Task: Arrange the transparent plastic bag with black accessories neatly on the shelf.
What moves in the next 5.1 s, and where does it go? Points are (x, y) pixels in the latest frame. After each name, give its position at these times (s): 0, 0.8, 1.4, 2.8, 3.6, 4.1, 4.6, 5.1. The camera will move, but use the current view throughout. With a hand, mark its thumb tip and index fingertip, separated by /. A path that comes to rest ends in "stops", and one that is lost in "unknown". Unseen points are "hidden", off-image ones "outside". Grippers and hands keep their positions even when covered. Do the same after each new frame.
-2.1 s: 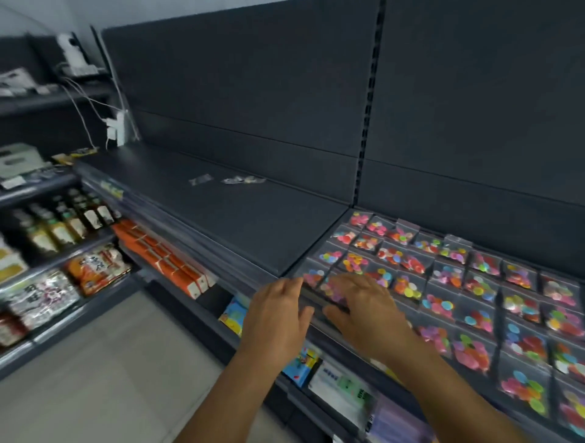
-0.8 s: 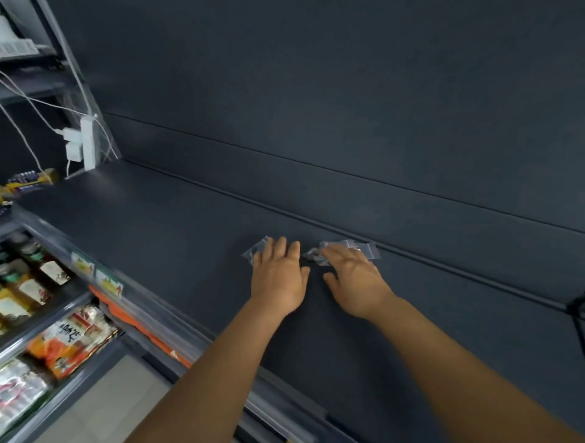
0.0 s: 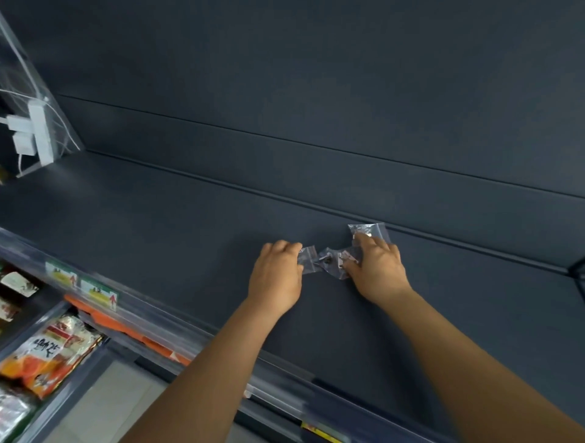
clear zip bag with dark metal accessories: (306, 260) (322, 258) stops
clear zip bag with pink and black accessories: (342, 263) (432, 253) outside hidden hidden hidden hidden hidden
clear zip bag with black accessories: (327, 260) (395, 255) outside hidden hidden hidden hidden hidden
left hand: (300, 257)/(298, 235) (396, 262)/(391, 268) outside unknown
right hand: (345, 257)/(358, 234) (413, 266)/(428, 250) outside unknown

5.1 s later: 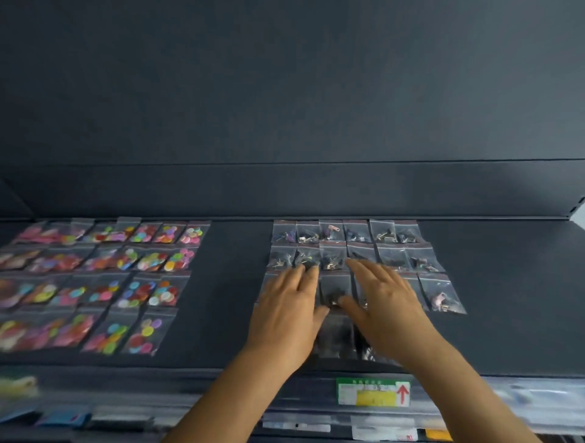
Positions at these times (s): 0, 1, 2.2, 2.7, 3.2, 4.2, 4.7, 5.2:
clear zip bag with dark metal accessories: outside outside outside outside outside outside outside (163, 431)
left hand: (329, 297)/(316, 251) outside outside outside outside outside outside (186, 425)/(170, 441)
right hand: (337, 293)/(345, 250) outside outside outside outside outside outside outside

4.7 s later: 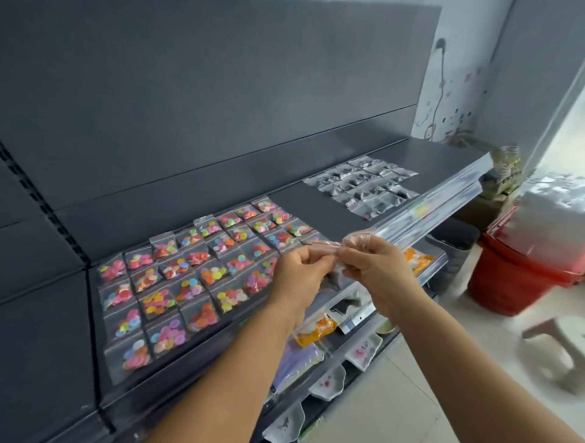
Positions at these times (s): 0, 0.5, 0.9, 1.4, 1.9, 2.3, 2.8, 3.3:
clear zip bag with dark metal accessories: (324, 249) (412, 207) (424, 172) (402, 159) (420, 177) (416, 182) (419, 185) (420, 185)
clear zip bag with gold accessories: (356, 243) (439, 214) (442, 175) (413, 160) (425, 174) (425, 181) stops
left hand: (333, 259)/(337, 259) (408, 212)/(413, 212) (433, 173)/(430, 177) (405, 154)/(405, 157) (413, 171)/(416, 171) (411, 176)/(400, 169) (420, 182)/(412, 184) (422, 185)/(412, 184)
right hand: (334, 251)/(340, 248) (424, 220)/(424, 219) (426, 181)/(430, 184) (416, 156)/(415, 156) (428, 171)/(435, 172) (428, 172)/(423, 169) (426, 179)/(426, 183) (428, 182)/(419, 182)

